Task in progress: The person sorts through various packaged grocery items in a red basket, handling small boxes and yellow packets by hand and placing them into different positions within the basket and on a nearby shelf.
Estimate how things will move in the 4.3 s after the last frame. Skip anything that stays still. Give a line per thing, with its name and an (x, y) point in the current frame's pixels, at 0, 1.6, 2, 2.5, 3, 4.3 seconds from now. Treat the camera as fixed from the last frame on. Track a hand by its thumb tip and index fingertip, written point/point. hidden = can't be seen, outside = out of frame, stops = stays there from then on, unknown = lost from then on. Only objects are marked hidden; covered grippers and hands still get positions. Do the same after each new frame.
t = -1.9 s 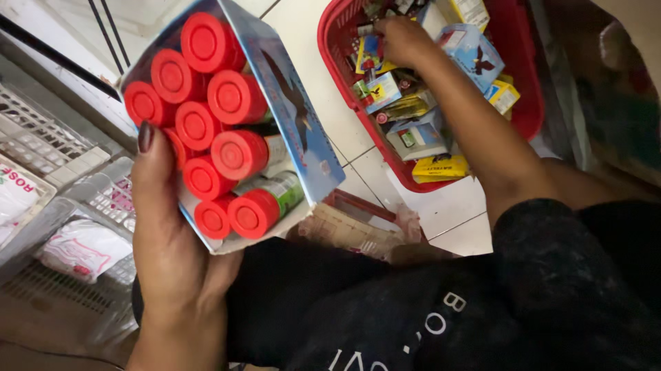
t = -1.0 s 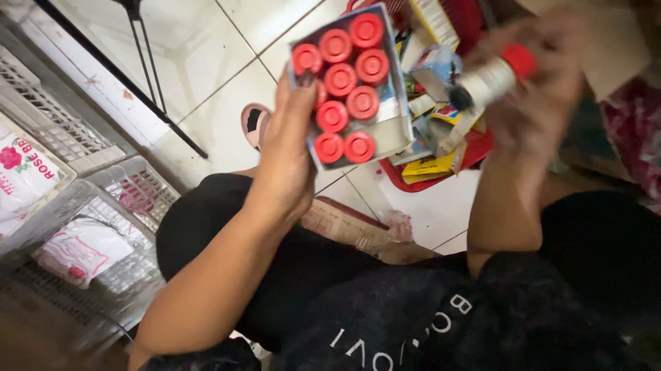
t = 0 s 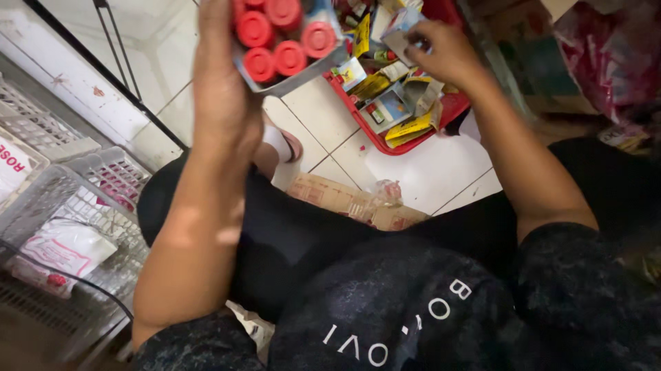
blue carton of red-capped bottles: (287, 43) (280, 24) (286, 19) (313, 25) (306, 3) (346, 20)
small red-capped bottle: (318, 40) (310, 33) (320, 33) (343, 25) (341, 19) (358, 51)
yellow Satelit agar box: (442, 56) (442, 56) (442, 56) (442, 56) (420, 76) (370, 49)
small blue eagle box: (386, 110) hidden (343, 25) stops
small blue eagle box: (405, 33) (419, 18) stops
small blue eagle box: hidden hidden hidden (413, 88) (378, 79) (451, 73)

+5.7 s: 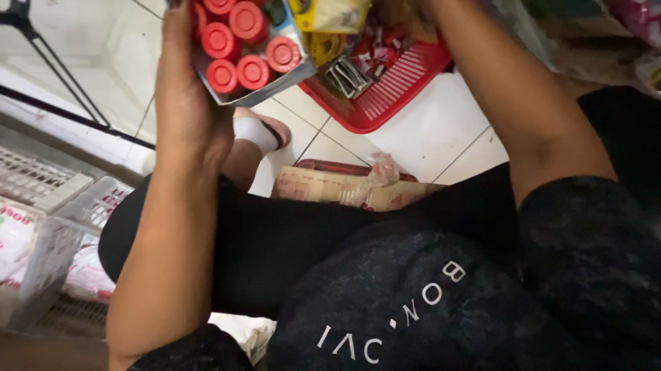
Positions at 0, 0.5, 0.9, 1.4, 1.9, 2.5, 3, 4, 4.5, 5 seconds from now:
blue carton of red-capped bottles: (251, 49) (252, 50) (252, 53) (258, 57) (254, 53) (253, 32) (274, 45) (331, 23) (361, 30) (338, 13)
small red-capped bottle: (283, 55) (283, 45) (286, 48) (292, 50) (286, 56) (289, 47) (305, 36) (372, 61) (398, 73) (380, 53)
small red-capped bottle: hidden hidden hidden hidden hidden hidden hidden (467, 71) (399, 43) (372, 16)
bundle of silver and blue sachets: (348, 76) (355, 68) (405, 41) (406, 19) (349, 41) (367, 49) (378, 47) (369, 76) stops
left hand: (171, 5)/outside (164, 3)/outside (167, 8)/(221, 1) (176, 12)/(227, 4) (173, 11)/outside outside (199, 13)/(230, 3) (278, 17)/outside (310, 16)/outside (282, 14)/outside
right hand: (362, 36)/(364, 11) (375, 62)/(374, 51) (424, 33)/(424, 33) (416, 21)/(413, 38) (387, 3)/(375, 8) (367, 44)/(367, 42) (370, 72)/(377, 63) (493, 101)/(466, 30) (400, 66)/(406, 64) (440, 27)/outside

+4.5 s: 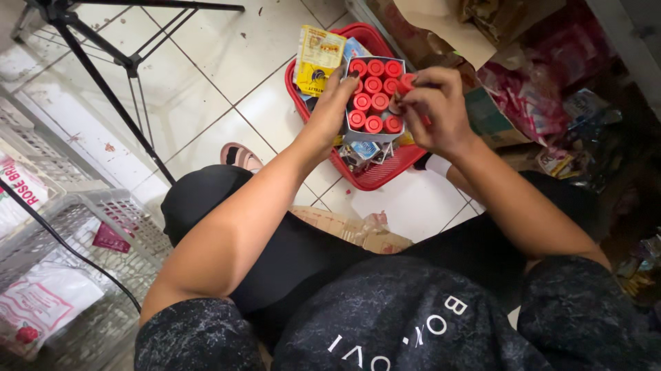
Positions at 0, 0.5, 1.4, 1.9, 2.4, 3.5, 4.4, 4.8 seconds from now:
blue carton of red-capped bottles: (375, 97) (363, 86) outside outside outside hidden hidden hidden
small red-capped bottle: (393, 125) (384, 112) hidden hidden hidden hidden hidden hidden
small red-capped bottle: (404, 91) (382, 91) hidden hidden hidden hidden hidden hidden
yellow Satelit agar box: hidden hidden (323, 91) (323, 91) (323, 91) (323, 91) (328, 104) (326, 107)
left hand: (352, 80)/(348, 67) (337, 75)/(335, 61) (385, 107)/(386, 87) outside outside (286, 82)/(274, 66) (295, 106)/(268, 79) (328, 139)/(303, 80)
right hand: (401, 106)/(408, 98) (421, 96)/(422, 67) outside outside outside (387, 143)/(389, 102) (332, 87)/(343, 86) (338, 78)/(331, 77)

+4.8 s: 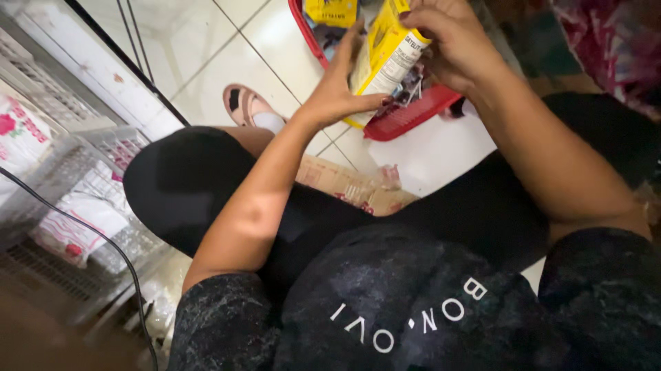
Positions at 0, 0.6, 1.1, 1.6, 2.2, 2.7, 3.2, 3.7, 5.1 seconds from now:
yellow Satelit agar box: (387, 57) (376, 93) (361, 74) (368, 77) (377, 82) stops
stack of yellow agar packets: hidden (410, 82) outside (462, 28) (439, 7) outside outside (412, 5) (333, 6)
loose yellow agar packets: hidden hidden hidden hidden outside (466, 38) (437, 82) (437, 82) (415, 82)
left hand: (386, 97)/(360, 17) (347, 94)/(366, 95) (319, 76)/(332, 71) (373, 6)/(431, 16) (387, 32)/(415, 17) (370, 5)/outside (376, 13)/outside (373, 26)/(352, 4) (329, 19)/(336, 15)
right hand: (410, 18)/(400, 15) (407, 97)/(413, 63) outside outside outside outside outside outside (401, 70)/(419, 74)

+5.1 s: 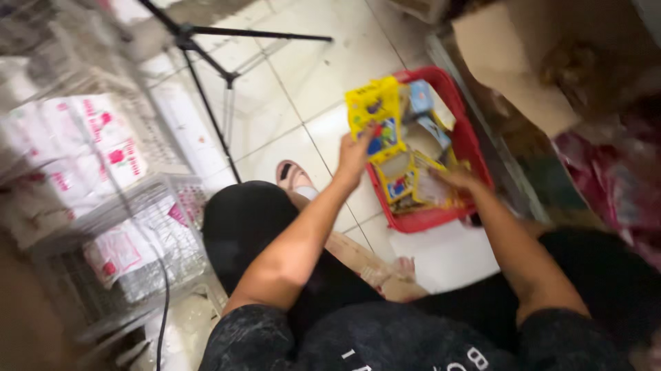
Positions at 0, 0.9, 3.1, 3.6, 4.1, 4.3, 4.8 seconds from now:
stack of yellow agar packets: (376, 118) (433, 121) (409, 134) (390, 138) (316, 94) (320, 80) (331, 41)
loose yellow agar packets: (432, 183) (445, 137) hidden hidden hidden hidden hidden
left hand: (372, 126)/(376, 125) (418, 134)/(432, 119) (386, 120)/(395, 109) (372, 117)/(378, 117) (293, 65)/(300, 62) (295, 58)/(304, 54) (311, 39)/(322, 32)
right hand: (421, 172)/(435, 178) (451, 107)/(442, 113) unknown

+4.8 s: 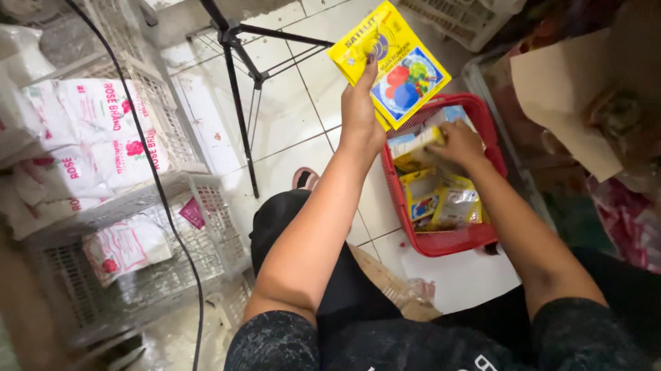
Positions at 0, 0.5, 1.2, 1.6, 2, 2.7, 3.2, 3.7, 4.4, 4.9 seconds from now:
yellow Satelit agar box: (421, 196) (402, 193) (360, 229) stops
yellow Satelit agar box: (417, 148) (471, 139) (462, 131) (486, 142) (509, 191) (515, 223) (501, 229) (481, 174) hidden hidden
stack of yellow agar packets: (390, 66) (394, 78) (397, 78) (449, 109) (482, 193) (528, 194) (534, 214) (442, 186) (488, 185) (472, 150)
small bunch of yellow agar packets: hidden hidden hidden hidden hidden hidden (555, 248) (591, 197) (509, 199) (534, 157)
left hand: (371, 62)/(381, 54) (380, 73)/(392, 65) (384, 74)/(394, 68) (439, 102)/(447, 104) (468, 201)/(491, 152) (475, 221)/(479, 224) (474, 234)/(475, 231) (441, 176)/(442, 167) (471, 169)/(489, 171) (461, 159)/(472, 147)
right hand: (429, 149)/(440, 129) (464, 145)/(474, 131) (462, 147)/(477, 136) (482, 131)/(499, 118) (521, 170)/(514, 151) (590, 237)/(588, 207) (577, 239)/(578, 224) outside/(658, 220) (540, 162)/(554, 132) (530, 165)/(536, 144)

